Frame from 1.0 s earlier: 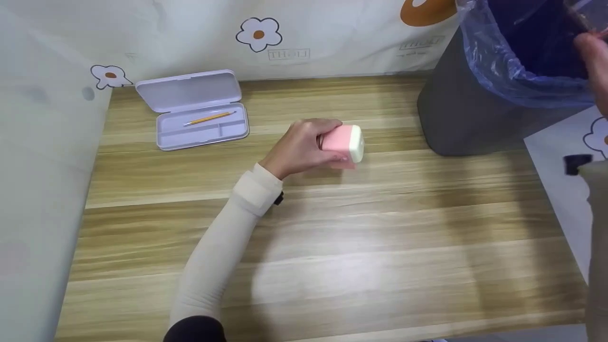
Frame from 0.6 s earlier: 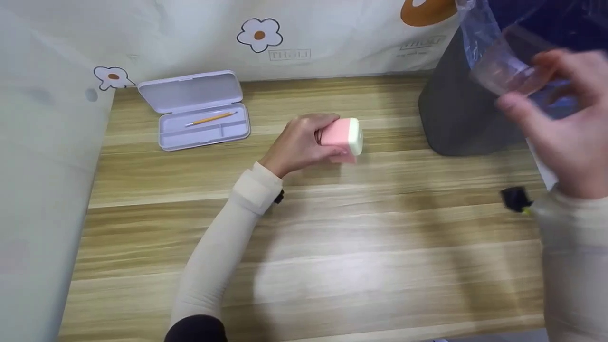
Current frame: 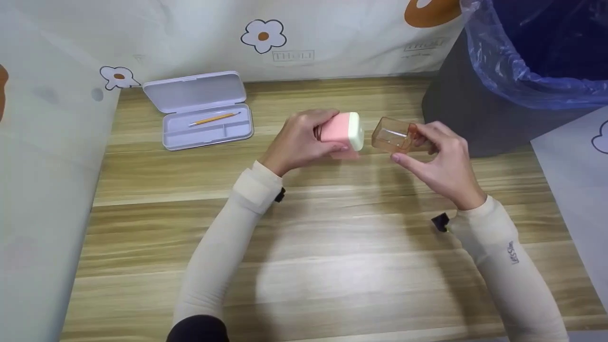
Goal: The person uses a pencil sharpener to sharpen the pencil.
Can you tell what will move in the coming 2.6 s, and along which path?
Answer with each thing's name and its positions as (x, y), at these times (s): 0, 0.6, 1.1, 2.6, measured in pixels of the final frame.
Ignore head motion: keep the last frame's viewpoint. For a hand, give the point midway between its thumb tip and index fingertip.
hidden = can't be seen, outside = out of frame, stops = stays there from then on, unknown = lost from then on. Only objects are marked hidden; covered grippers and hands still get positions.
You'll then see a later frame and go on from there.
clear orange shavings drawer: (395, 136) (382, 146) (376, 149) hidden
right hand: (397, 146) (386, 155) (377, 157) unknown

